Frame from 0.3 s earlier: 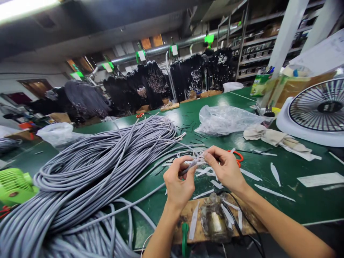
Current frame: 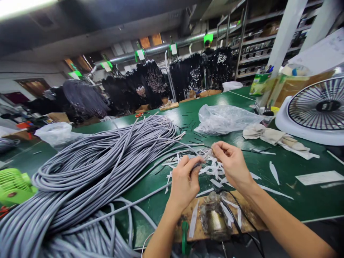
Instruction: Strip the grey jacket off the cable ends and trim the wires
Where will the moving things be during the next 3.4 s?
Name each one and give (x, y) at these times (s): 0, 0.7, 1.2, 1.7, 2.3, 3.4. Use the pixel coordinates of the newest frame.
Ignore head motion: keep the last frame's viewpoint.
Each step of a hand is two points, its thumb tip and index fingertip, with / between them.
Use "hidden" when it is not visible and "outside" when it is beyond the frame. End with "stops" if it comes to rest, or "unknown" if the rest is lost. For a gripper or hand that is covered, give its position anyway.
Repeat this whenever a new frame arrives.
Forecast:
grey cable: (197, 164) (196, 157) (190, 159) (184, 164) (171, 153) (187, 168)
thin metal blade: hidden hidden (225, 155) (224, 157) (224, 185) (207, 162)
left hand: (198, 166)/(207, 161) (195, 164)/(191, 145) (188, 155)/(196, 153) (162, 150)/(173, 149) (177, 151)/(177, 152) (191, 168)/(196, 175)
right hand: (210, 146)/(211, 154) (198, 166)/(194, 145) (197, 163)/(199, 149) (198, 163)/(201, 153) (198, 183)/(196, 176) (204, 155)/(198, 155)

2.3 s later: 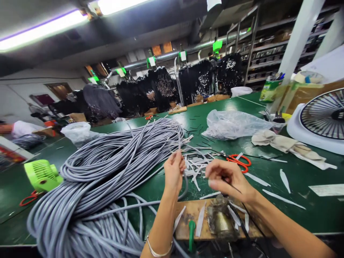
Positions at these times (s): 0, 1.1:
grey cable: (180, 154) (195, 168)
thin metal blade: (230, 185) (214, 164)
left hand: (186, 152)/(186, 154) (199, 167)/(204, 175)
right hand: (206, 182)/(204, 176) (211, 157)/(205, 157)

